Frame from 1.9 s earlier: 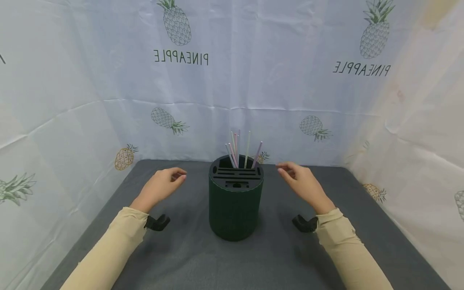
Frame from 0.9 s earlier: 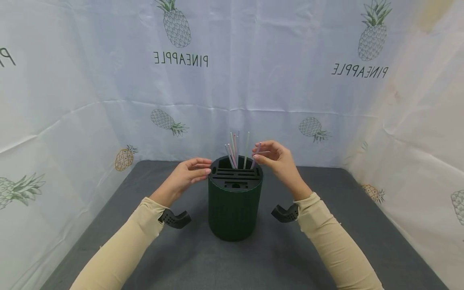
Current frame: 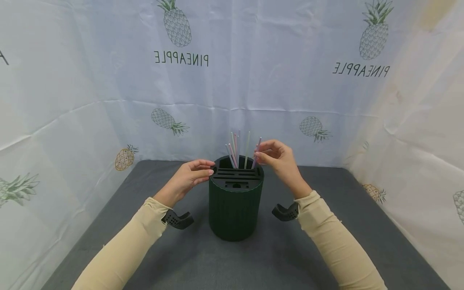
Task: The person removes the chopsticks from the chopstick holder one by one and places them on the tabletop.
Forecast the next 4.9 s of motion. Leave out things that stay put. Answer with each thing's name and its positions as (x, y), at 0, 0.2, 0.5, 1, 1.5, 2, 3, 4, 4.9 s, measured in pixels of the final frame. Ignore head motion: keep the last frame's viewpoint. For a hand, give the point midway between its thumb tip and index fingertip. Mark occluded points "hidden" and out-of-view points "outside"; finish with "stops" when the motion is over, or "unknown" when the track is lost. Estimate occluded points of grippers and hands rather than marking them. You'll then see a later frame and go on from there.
purple straw-like chopstick: (256, 156) (257, 151) (274, 122) (291, 141) (277, 194) (274, 210) (274, 213) stops
right hand: (257, 151) (261, 139) (284, 100) (301, 113) (278, 167) (273, 185) (272, 193) (271, 142) (246, 149)

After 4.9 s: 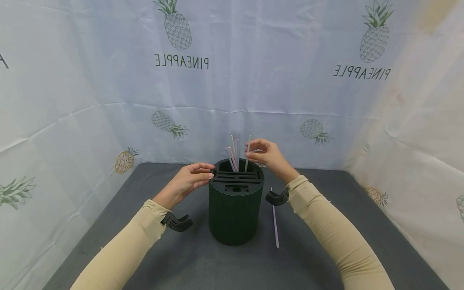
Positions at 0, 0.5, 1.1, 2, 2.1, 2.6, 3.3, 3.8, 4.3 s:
green straw-like chopstick: (248, 155) (254, 145) (294, 148) (286, 212) (285, 213) (282, 217) stops
right hand: (246, 152) (261, 126) (304, 118) (286, 187) (284, 188) (280, 196) (278, 197) (278, 198) (277, 155)

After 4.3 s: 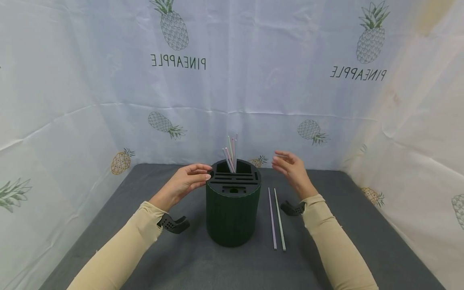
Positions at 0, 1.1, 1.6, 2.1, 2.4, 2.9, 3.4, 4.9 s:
blue straw-like chopstick: hidden (236, 156) (256, 135) (297, 157) (295, 196) (289, 218) (287, 219) (287, 222)
right hand: (274, 156) (234, 155) (267, 113) (313, 128) (301, 169) (286, 193) (283, 198) (238, 152)

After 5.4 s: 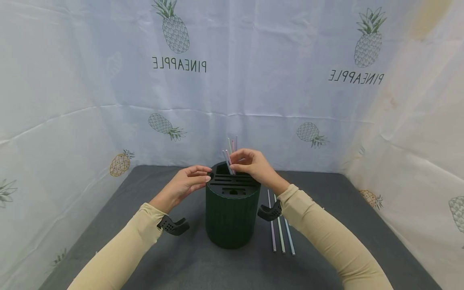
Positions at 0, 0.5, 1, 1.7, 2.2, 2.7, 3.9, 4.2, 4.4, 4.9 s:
pink straw-like chopstick: (230, 161) (233, 159) (259, 137) (296, 161) (295, 202) (294, 218) (294, 222) stops
right hand: (229, 164) (232, 160) (271, 116) (304, 135) (297, 178) (292, 196) (288, 194) (284, 164) (267, 147) (229, 161)

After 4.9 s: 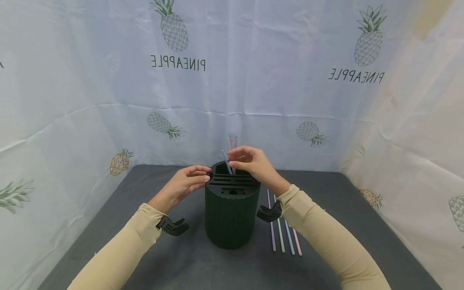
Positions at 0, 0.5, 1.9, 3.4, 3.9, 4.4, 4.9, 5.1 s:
blue straw-like chopstick: (226, 162) (227, 162) (312, 175) (299, 221) stops
right hand: (228, 160) (226, 166) (321, 155) (295, 203) (295, 191) (274, 138) (233, 150) (232, 157)

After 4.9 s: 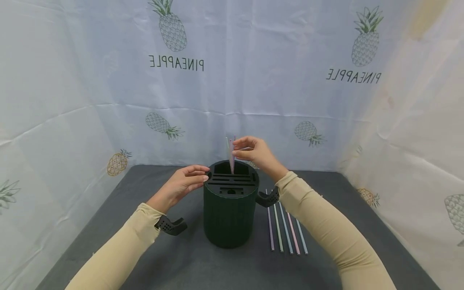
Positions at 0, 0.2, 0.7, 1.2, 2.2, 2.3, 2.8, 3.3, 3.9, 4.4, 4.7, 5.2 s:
pink straw-like chopstick: (232, 155) (232, 155) (233, 155) (276, 122) (311, 209) (310, 213) (306, 220) stops
right hand: (232, 149) (230, 156) (231, 157) (289, 104) (312, 189) (310, 192) (302, 202) (300, 204) (302, 198) (284, 149) (259, 134) (236, 144)

